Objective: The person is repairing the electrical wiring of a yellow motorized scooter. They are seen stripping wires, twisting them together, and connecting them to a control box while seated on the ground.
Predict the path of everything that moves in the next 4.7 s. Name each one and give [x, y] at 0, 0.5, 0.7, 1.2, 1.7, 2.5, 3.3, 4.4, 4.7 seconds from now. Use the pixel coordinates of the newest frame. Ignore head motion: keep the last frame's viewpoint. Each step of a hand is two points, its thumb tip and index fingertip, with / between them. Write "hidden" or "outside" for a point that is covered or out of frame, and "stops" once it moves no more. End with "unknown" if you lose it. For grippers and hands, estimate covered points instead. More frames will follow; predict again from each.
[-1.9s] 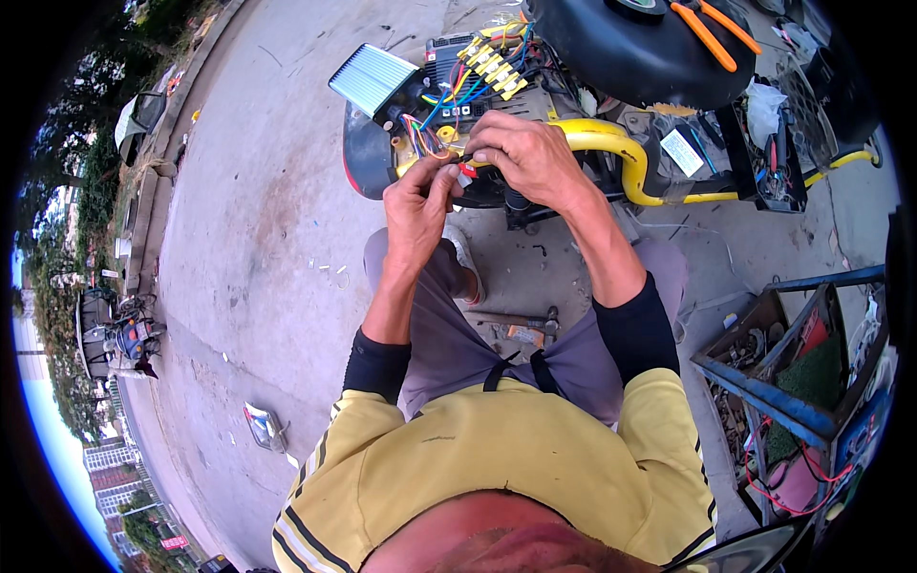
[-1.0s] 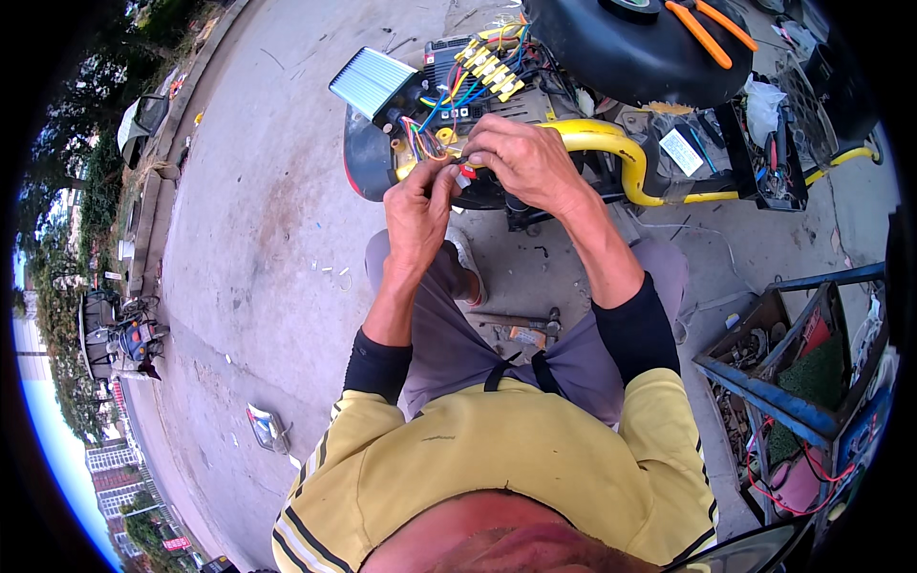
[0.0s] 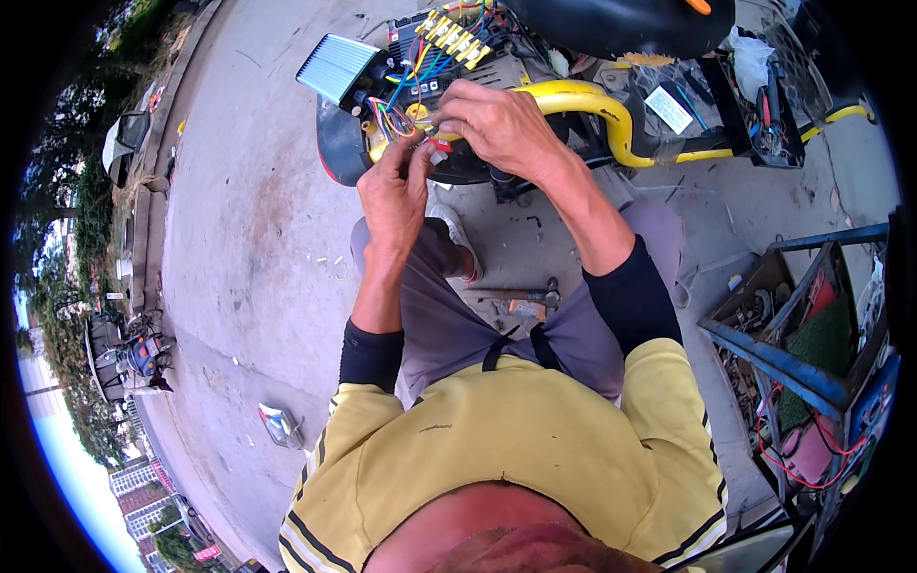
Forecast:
left hand: [427, 147]/[420, 136] [419, 150]/[415, 143] [397, 168]/[397, 169] [332, 193]/[347, 201] [310, 221]/[325, 225] [349, 212]/[361, 219] [369, 221]/[376, 226] [351, 238]/[359, 244] [331, 250]/[342, 256]
right hand: [448, 125]/[447, 119] [451, 125]/[447, 117] [457, 119]/[450, 112] [485, 116]/[484, 110] [603, 165]/[593, 163] [589, 155]/[577, 154] [613, 159]/[600, 155] [594, 152]/[582, 151] [582, 152]/[568, 153]

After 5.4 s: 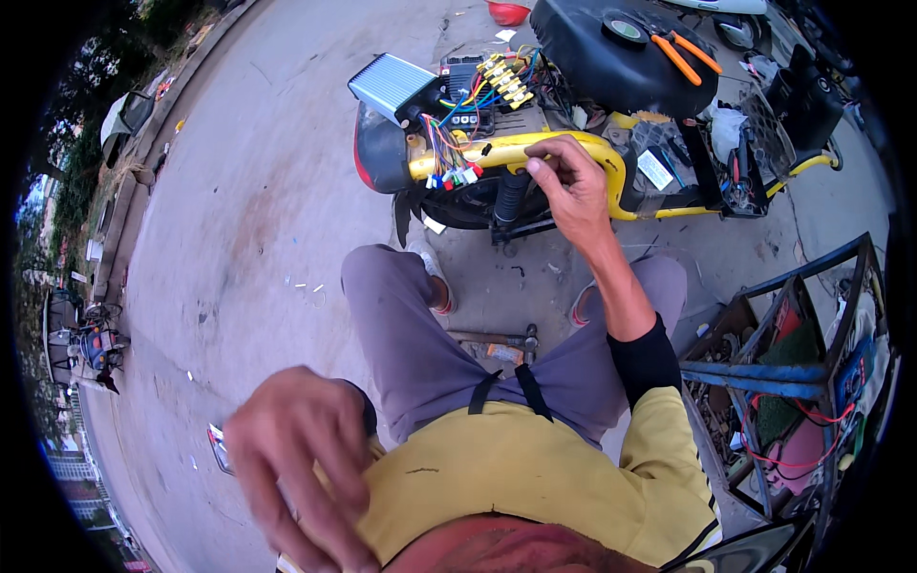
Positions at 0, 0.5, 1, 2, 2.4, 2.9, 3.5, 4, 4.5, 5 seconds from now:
bundle of multicolored wires with connectors: [447, 155] [454, 142] [466, 148] stops
left hand: [294, 518]/[314, 510] [469, 162]/[457, 146] [473, 147]/[464, 140] [460, 142]/[456, 130] [469, 132]/[471, 127] [475, 137]/[477, 131] [477, 132]/[479, 139] [472, 133]/[476, 138] [463, 134]/[464, 133] [464, 133]/[465, 133]
right hand: [529, 166]/[529, 155] [508, 149]/[502, 127] [485, 142]/[484, 128] [491, 130]/[491, 123] [494, 133]/[493, 124] [491, 136]/[494, 128] [493, 137]/[493, 125] [493, 135]/[495, 123] [508, 122]/[510, 113] [499, 131]/[501, 121]

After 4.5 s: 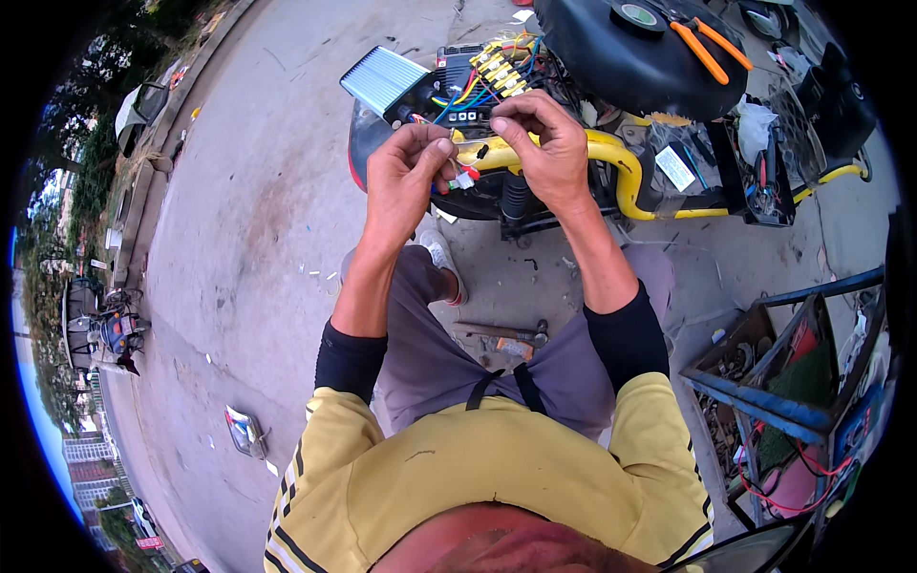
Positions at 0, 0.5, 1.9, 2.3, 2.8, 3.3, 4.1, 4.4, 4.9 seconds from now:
left hand: [446, 140]/[449, 137] [448, 138]/[450, 138] [457, 140]/[460, 148] [456, 139]/[459, 148] [462, 145]/[458, 135] [465, 157]/[460, 158] [457, 152]/[453, 151] [459, 147]/[456, 144] [470, 151]/[459, 142]
right hand: [495, 123]/[498, 113] [485, 135]/[487, 124] [475, 145]/[475, 136] [476, 147]/[474, 136] [479, 139]/[481, 131] [476, 143]/[474, 134] [474, 143]/[473, 133] [478, 140]/[476, 131] [481, 138]/[479, 130]

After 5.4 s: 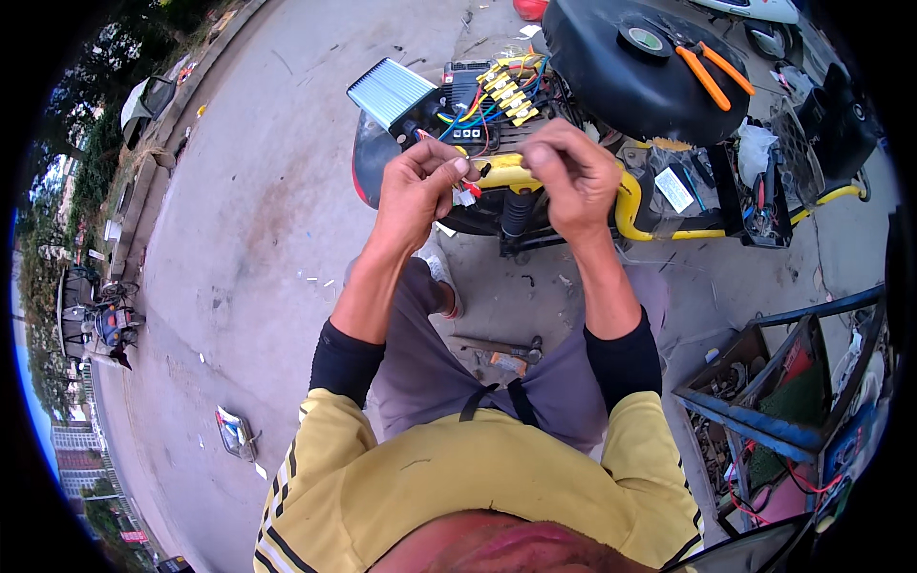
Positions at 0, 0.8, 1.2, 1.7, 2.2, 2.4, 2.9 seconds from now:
left hand: [463, 159]/[463, 163] [441, 165]/[449, 168] [408, 174]/[411, 167] [349, 212]/[354, 213] stops
right hand: [534, 148]/[528, 148] outside outside outside [637, 568]/[639, 535] outside/[631, 536] [629, 570]/[633, 535]

